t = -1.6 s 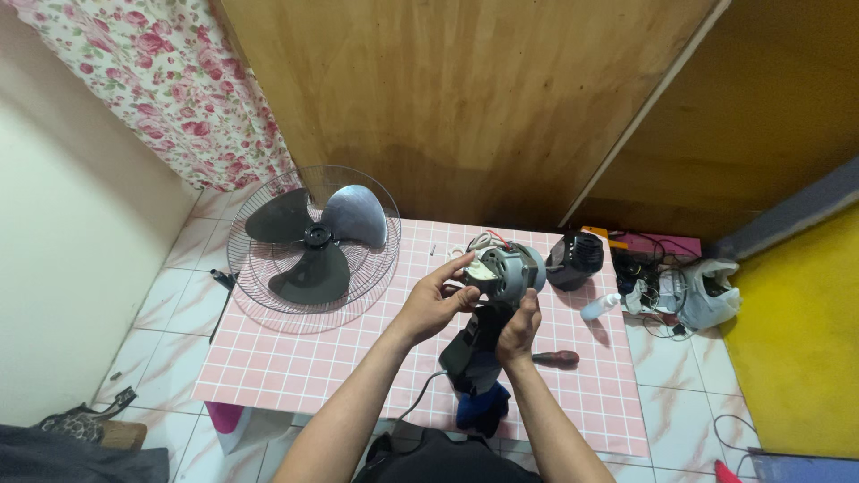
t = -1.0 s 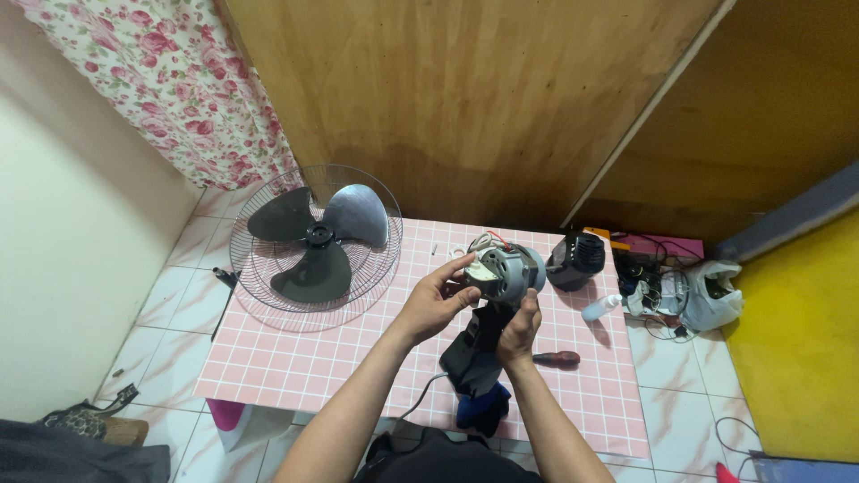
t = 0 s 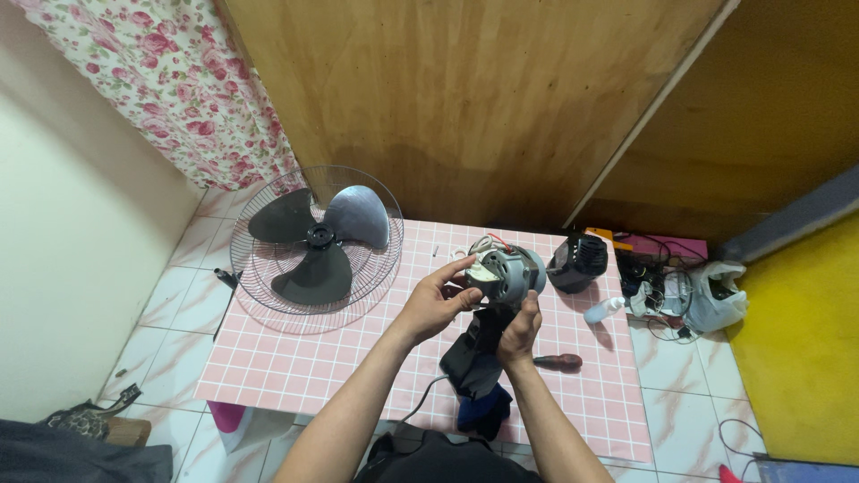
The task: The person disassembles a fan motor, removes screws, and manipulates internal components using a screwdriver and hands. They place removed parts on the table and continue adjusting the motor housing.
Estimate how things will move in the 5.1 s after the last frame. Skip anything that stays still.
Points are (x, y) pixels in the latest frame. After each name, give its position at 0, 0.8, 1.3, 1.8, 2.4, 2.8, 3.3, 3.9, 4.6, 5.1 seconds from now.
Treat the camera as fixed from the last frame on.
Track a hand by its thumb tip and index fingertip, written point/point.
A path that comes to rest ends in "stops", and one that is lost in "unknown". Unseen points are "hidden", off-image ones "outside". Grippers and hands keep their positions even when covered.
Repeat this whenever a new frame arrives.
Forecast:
fan motor with black neck: (501, 287) (499, 285) (496, 288) (466, 304) (463, 312) (460, 312) (453, 318) (450, 304) (459, 293) (462, 292)
left hand: (478, 294)/(476, 258) (478, 294)/(477, 256) (474, 297)/(472, 261) (454, 310)/(450, 287) (459, 318)/(439, 300) (460, 318)/(460, 299) (456, 324)/(446, 292) (452, 306)/(447, 279) (460, 285)/(458, 264) (465, 284)/(463, 268)
right hand: (536, 293)/(503, 280) (536, 292)/(504, 278) (530, 286)/(492, 278) (491, 312)/(460, 311) (483, 319)/(455, 322) (483, 315)/(454, 326) (476, 320)/(451, 322) (473, 307)/(444, 313) (483, 302)/(453, 300) (487, 296)/(458, 293)

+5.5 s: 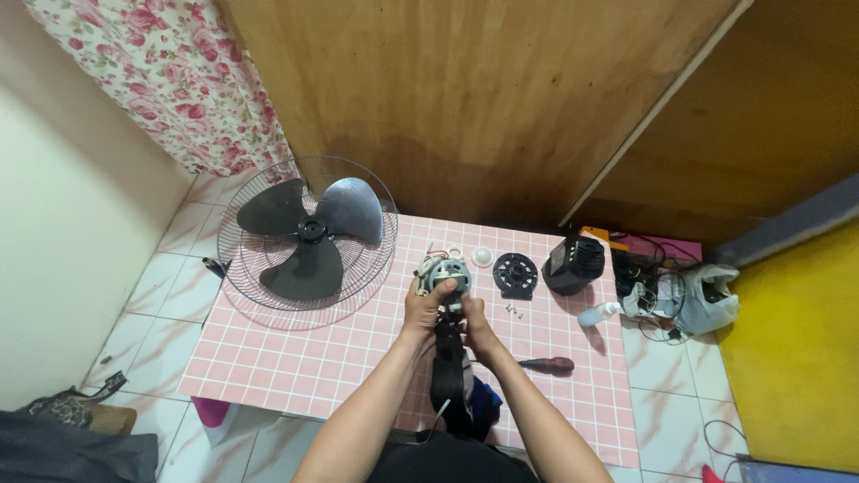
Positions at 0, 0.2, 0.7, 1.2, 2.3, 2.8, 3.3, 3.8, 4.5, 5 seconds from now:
fan motor with black neck: (446, 290) (440, 287) (452, 295) (445, 289) (435, 290) (434, 289) (436, 291) (438, 290) (427, 288) (401, 291)
left hand: (451, 281)/(443, 268) (448, 278)/(440, 263) (456, 297)/(449, 266) (450, 289)/(444, 260) (438, 298)/(435, 266) (438, 295)/(438, 265) (436, 291)/(439, 269) (441, 290)/(442, 268) (426, 286)/(431, 267) (395, 286)/(403, 276)
right hand: (468, 299)/(461, 307) (442, 363)/(459, 326) (448, 368)/(451, 332) (439, 360)/(444, 327) (445, 298)/(460, 272) (447, 295)/(460, 272) (522, 319)/(524, 317) (518, 319)/(520, 319) (515, 321)/(519, 323) (453, 317)/(455, 314)

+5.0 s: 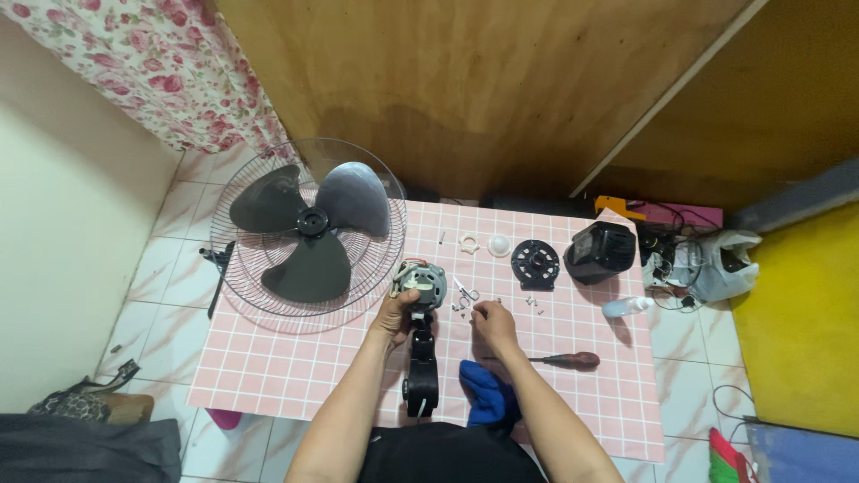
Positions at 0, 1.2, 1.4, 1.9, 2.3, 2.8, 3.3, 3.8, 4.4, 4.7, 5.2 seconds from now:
fan motor with black neck: (421, 295) (411, 306) (410, 306) (410, 304) (408, 306) (410, 309) (403, 306) (398, 304) (398, 305) (401, 305) (406, 307)
left hand: (415, 294)/(422, 276) (407, 303)/(420, 287) (406, 302)/(419, 287) (405, 302)/(418, 288) (404, 304)/(417, 287) (407, 306)/(418, 283) (398, 305)/(410, 286) (392, 304)/(405, 283) (396, 304)/(404, 279) (399, 305)/(408, 280) (405, 306)/(412, 283)
right hand: (474, 311)/(476, 307) (466, 320)/(467, 319) (466, 323)/(466, 322) (463, 318)/(465, 316) (457, 312)/(458, 311) (458, 304)/(459, 299) (465, 312)/(466, 309) (460, 302)/(461, 299) (458, 300)/(459, 299) (460, 305)/(458, 302) (465, 307)/(463, 303)

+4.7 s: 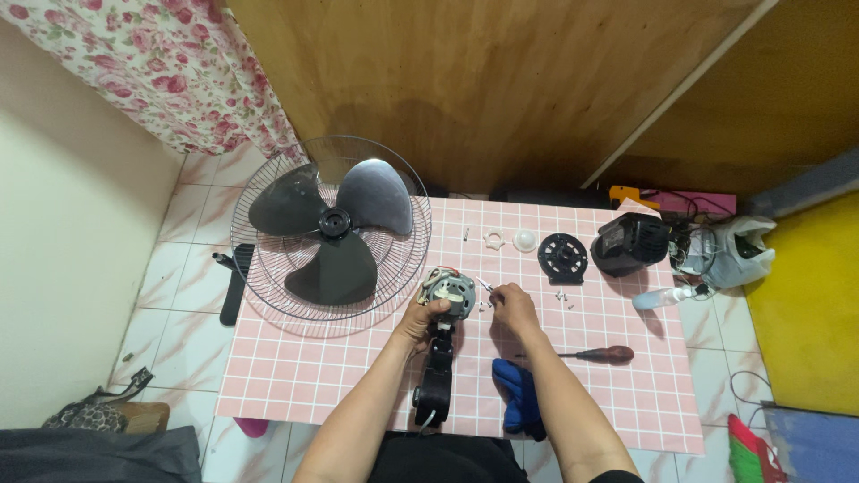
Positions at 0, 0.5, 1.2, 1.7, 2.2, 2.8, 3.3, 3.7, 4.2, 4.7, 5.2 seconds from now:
red-handled screwdriver: (587, 354) (587, 354) (587, 354) (587, 354) (587, 354) (587, 354) (587, 354) (575, 354) (588, 348) (556, 304) (536, 305)
small metal screw: hidden hidden (490, 304) (485, 289) (463, 290) (461, 291) hidden hidden hidden hidden hidden
left hand: (448, 304)/(450, 278) (453, 305)/(454, 280) (456, 309)/(456, 284) (457, 309)/(458, 281) (457, 310)/(457, 281) (457, 312)/(454, 281) (455, 311)/(456, 282) (451, 308)/(452, 280) (463, 313)/(463, 285) stops
right hand: (495, 300)/(493, 297) (501, 302)/(499, 298) (493, 303)/(494, 301) (489, 293)/(490, 290) (465, 296)/(465, 292) (464, 293)/(469, 292) (483, 295)/(488, 294) (584, 341)/(620, 363) (603, 338)/(604, 343) (564, 309)/(591, 294) (538, 314)/(566, 297)

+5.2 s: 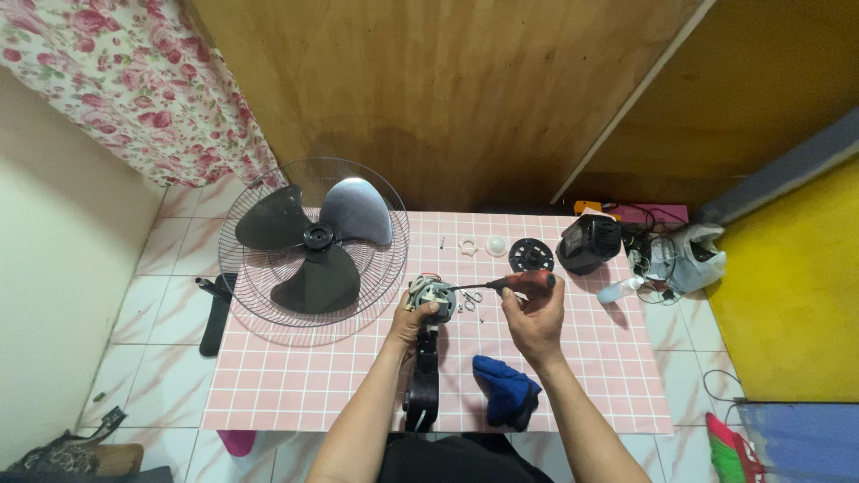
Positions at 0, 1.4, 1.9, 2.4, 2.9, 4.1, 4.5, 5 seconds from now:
red-handled screwdriver: (502, 284) (444, 264) (446, 264) (443, 260) (444, 263) (440, 274) (446, 285) (446, 292)
right hand: (505, 293)/(527, 275) (462, 279)/(461, 259) (450, 279)/(456, 258) (454, 275)/(461, 258) (445, 279)/(454, 258) (455, 283)/(459, 267) (455, 296)/(462, 283) (455, 303)/(461, 289)

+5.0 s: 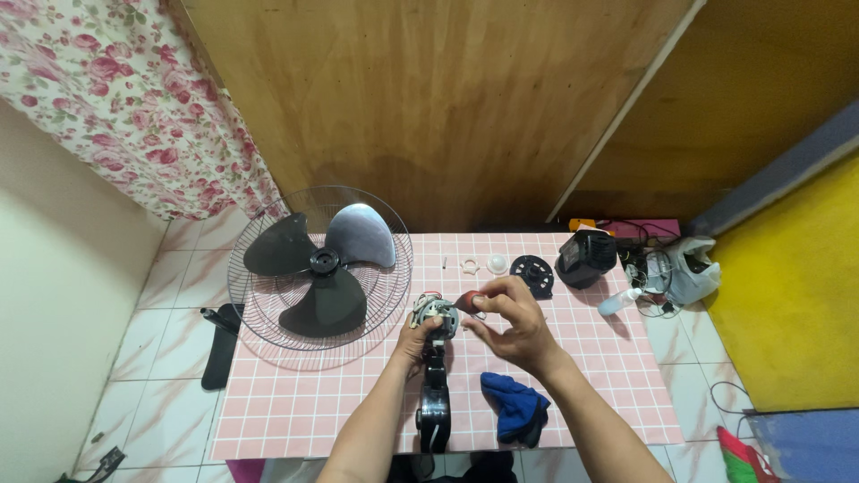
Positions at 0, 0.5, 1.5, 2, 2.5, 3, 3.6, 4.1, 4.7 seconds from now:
red-handled screwdriver: (464, 303) (463, 303) (462, 298) (466, 297) (464, 296) (463, 299) (463, 299) (501, 285) (543, 348)
right hand: (469, 318)/(475, 304) (477, 318)/(476, 302) (468, 314)/(472, 297) (466, 312)/(479, 297) (470, 312)/(479, 294) (466, 311)/(482, 301) (463, 311)/(483, 305) (526, 293)/(533, 270) (575, 337)/(578, 333)

